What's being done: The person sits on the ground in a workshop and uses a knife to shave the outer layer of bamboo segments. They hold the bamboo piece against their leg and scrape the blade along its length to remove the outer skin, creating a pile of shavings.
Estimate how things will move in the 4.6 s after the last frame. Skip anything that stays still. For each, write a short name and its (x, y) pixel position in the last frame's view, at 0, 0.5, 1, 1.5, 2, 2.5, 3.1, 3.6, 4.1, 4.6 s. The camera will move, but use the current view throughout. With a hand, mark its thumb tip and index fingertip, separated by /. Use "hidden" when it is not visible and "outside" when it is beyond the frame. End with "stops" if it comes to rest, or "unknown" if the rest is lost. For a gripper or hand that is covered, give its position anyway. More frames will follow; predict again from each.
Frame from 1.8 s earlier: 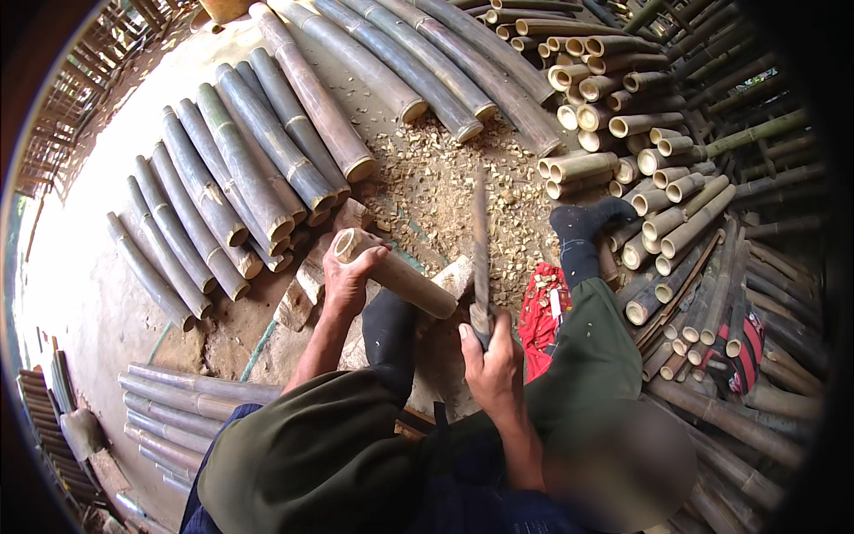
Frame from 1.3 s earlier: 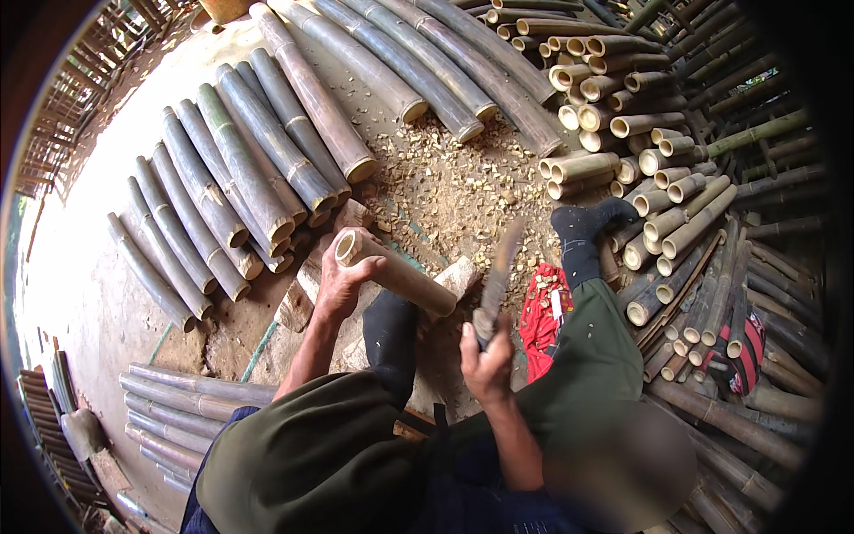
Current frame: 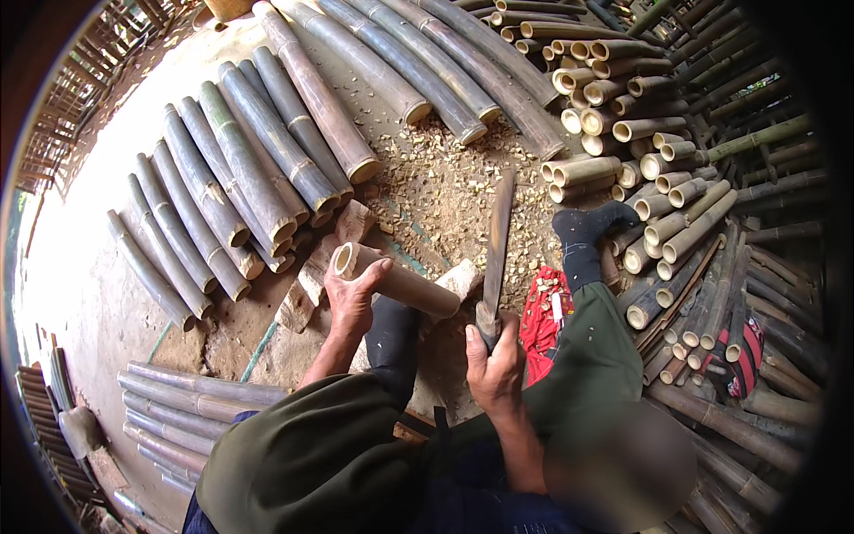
long knife with dark handle: (495, 267) (481, 309) (468, 300) (464, 293) (460, 288) (462, 272) (463, 291) (463, 301) stops
short tan bamboo tube: (398, 282) (405, 284) (405, 285) (403, 285) (397, 285) (397, 288) (392, 291) (499, 257) (592, 201) (592, 201)
left hand: (389, 262)/(373, 251) (391, 276)/(375, 256) (387, 269)/(368, 254) (393, 286)/(373, 254) (385, 287)/(368, 259) (389, 289)/(370, 258) (367, 266)/(355, 253) (407, 298)/(404, 291) stops
right hand: (469, 327)/(487, 320) (467, 338)/(483, 333) (463, 338)/(479, 335) (462, 336)/(477, 332) (460, 337)/(476, 335) (462, 333)/(479, 329) (459, 333)/(489, 308) (505, 290)/(498, 284) (527, 254)/(539, 251) (609, 202)/(619, 201)

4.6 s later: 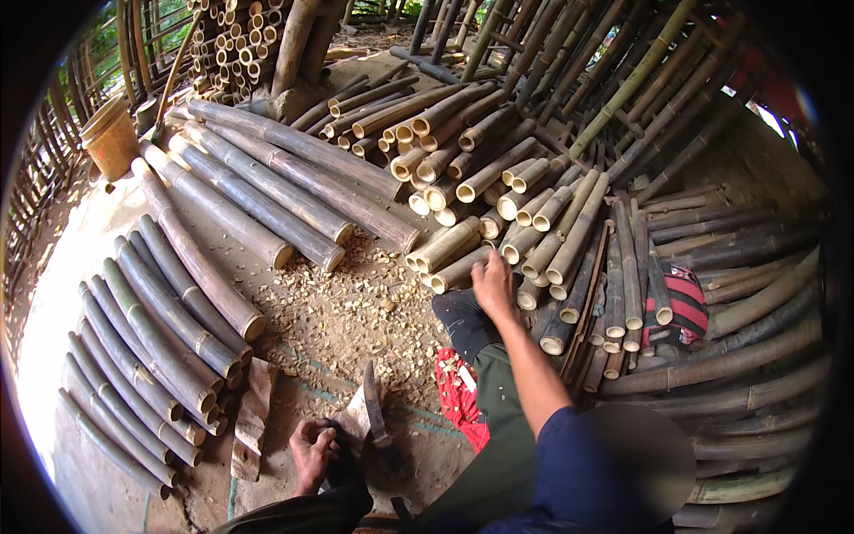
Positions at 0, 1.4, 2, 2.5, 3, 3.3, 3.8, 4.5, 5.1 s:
long knife with dark handle: (375, 414) (375, 412) (386, 407) (368, 405) (354, 389) (365, 402) (363, 398) (403, 396) (364, 402)
short bamboo tube with node ring: (552, 210) (295, 411) (307, 399) (313, 410) (312, 405) (318, 404) (322, 404) (320, 411) (314, 408)
left hand: (326, 430)/(322, 424) (267, 380)/(272, 377) (274, 392)/(265, 385) (275, 393)/(270, 394) (290, 395)/(274, 387) (291, 396)/(274, 390) (307, 401)/(288, 395) (300, 413)/(283, 402) (294, 410)/(277, 402)
right hand: (472, 265)/(482, 258) (375, 447)/(390, 419) (387, 448)/(393, 439) (386, 444)/(397, 433) (377, 435)/(390, 429) (379, 436)/(392, 430) (382, 440)/(395, 435) (390, 442)/(400, 432) (377, 438)/(392, 432)

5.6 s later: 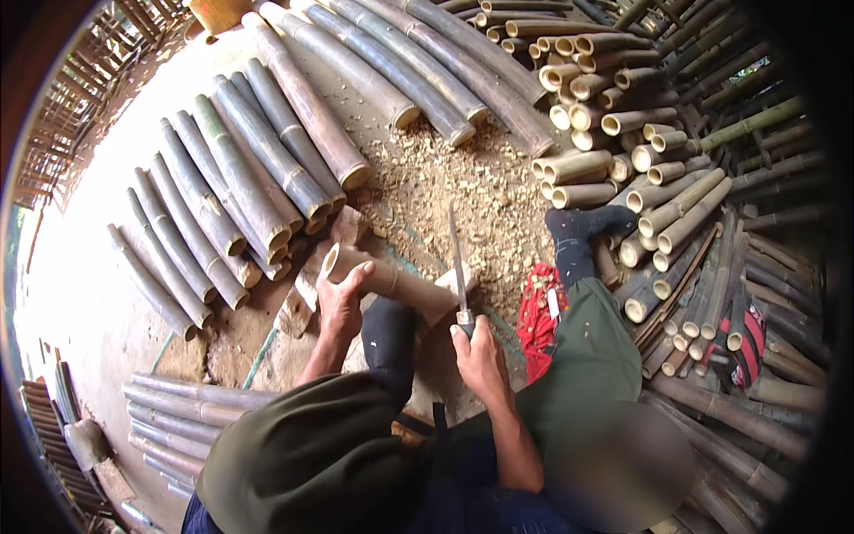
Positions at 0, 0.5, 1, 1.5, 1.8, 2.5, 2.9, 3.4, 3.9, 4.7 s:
long knife with dark handle: (459, 275) (468, 267) (481, 264) (491, 289) (473, 271) (458, 290) (460, 292) (455, 273) (480, 265) (458, 281)
left hand: (374, 261)/(361, 247) (382, 269)/(369, 256) (382, 279)/(372, 256) (386, 263)/(371, 255) (384, 263)/(368, 253) (375, 263)/(366, 255) (382, 263)/(369, 253) (382, 262)/(365, 248) (383, 266)/(363, 252) (389, 279)/(370, 259)

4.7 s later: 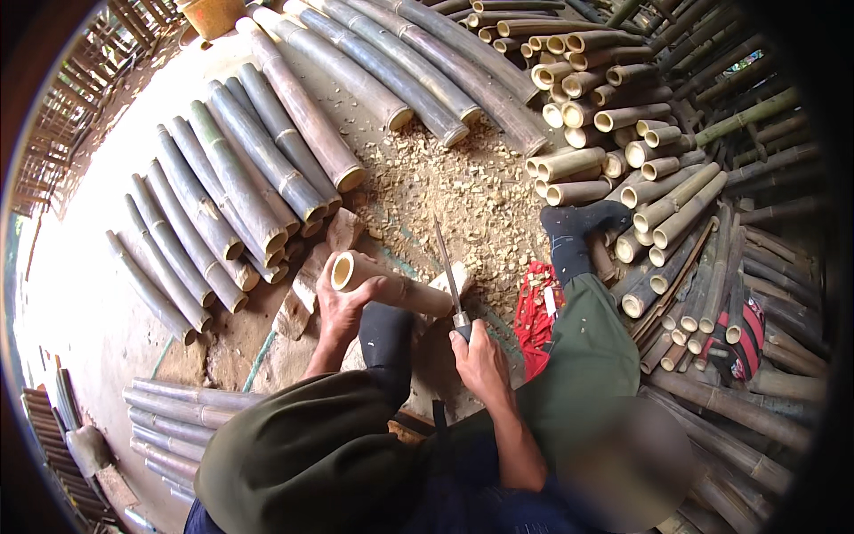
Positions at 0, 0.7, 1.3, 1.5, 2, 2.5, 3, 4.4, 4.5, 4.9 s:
long knife with dark handle: (451, 282) (495, 282) (455, 284) (465, 282) (408, 274) (420, 280) (429, 283) (451, 273) (440, 277) (414, 268)
short bamboo tube with node ring: (392, 287) (396, 290) (402, 288) (403, 286) (420, 302) (411, 297) (410, 294) stops
left hand: (382, 281)/(363, 262) (378, 296)/(360, 266) (396, 297)/(369, 261) (388, 296)/(368, 253) (398, 333)/(395, 288) (399, 331)/(377, 280) (402, 325)/(364, 283) (389, 308)/(376, 263) (394, 308)/(382, 264) (397, 322)/(387, 274)
right hand: (457, 333)/(472, 333) (463, 331)/(478, 327) (453, 333)/(470, 329) (461, 340)/(474, 319) (430, 353)/(446, 326) (419, 342)/(438, 327) (417, 341)/(432, 327) (440, 330)/(453, 318) (435, 340)/(449, 322) (419, 341)/(441, 311)

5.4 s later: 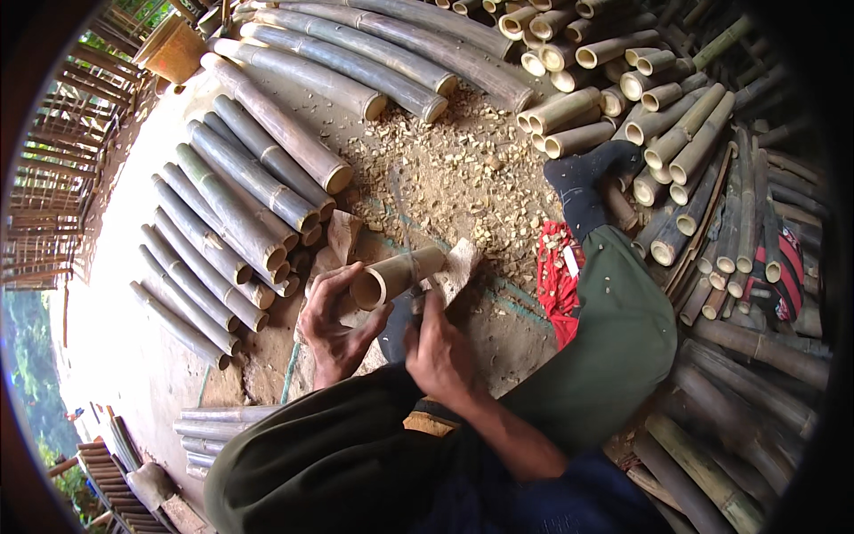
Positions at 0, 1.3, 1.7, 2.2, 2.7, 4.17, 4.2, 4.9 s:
long knife with dark handle: (407, 247) (447, 276) (460, 257) (401, 261) (407, 260) (447, 270) (445, 282) (449, 271)
short bamboo tube with node ring: (399, 275) (415, 285) (401, 273) (411, 289) (403, 285) (416, 292) (418, 298) (425, 289)
left hand: (384, 302)/(356, 264) (402, 315)/(377, 275) (385, 292)/(361, 257) (397, 320)/(372, 273) (392, 312)/(364, 270) (388, 331)/(385, 293) (388, 331)/(385, 293) (384, 338)/(393, 308)
right hand: (412, 321)/(432, 292) (429, 320)/(446, 314) (447, 317)/(462, 313) (416, 327)/(433, 314) (416, 328)/(432, 318) (437, 324)/(454, 316) (435, 325)/(453, 316) (449, 319)/(464, 307)

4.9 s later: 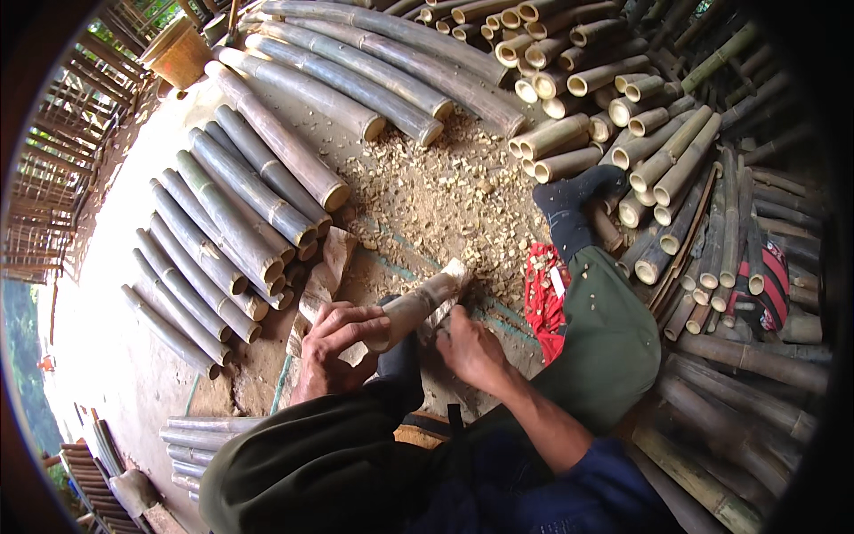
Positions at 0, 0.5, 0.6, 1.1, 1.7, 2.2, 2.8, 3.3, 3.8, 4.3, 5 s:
long knife with dark handle: (435, 291) (430, 298) (456, 287) (499, 298) (494, 302) (471, 295) (445, 279) (447, 274) (462, 304) (450, 298) (466, 273)
short bamboo tube with node ring: (414, 307) (407, 314) (406, 313) (357, 290) (348, 256) (378, 278) (380, 295) (382, 292) (388, 289) (383, 292) (377, 290)
left hand: (374, 354)/(384, 324) (369, 357)/(391, 333) (367, 345)/(368, 317) (333, 313)/(323, 298) (364, 252)/(339, 220) (352, 263)/(341, 251) (346, 265)/(336, 265) (351, 264)/(342, 259) (358, 262)/(346, 256) (352, 267)/(343, 259) (361, 267)/(345, 259)
right hand: (435, 337)/(450, 325) (447, 338)/(460, 327) (463, 327)/(475, 319) (485, 343)/(491, 335) (484, 343)/(488, 345) (466, 344)/(479, 335) (456, 337)/(469, 329) (448, 335)/(464, 329) (457, 335)/(470, 331) (457, 334)/(471, 327) (451, 330)/(468, 322)

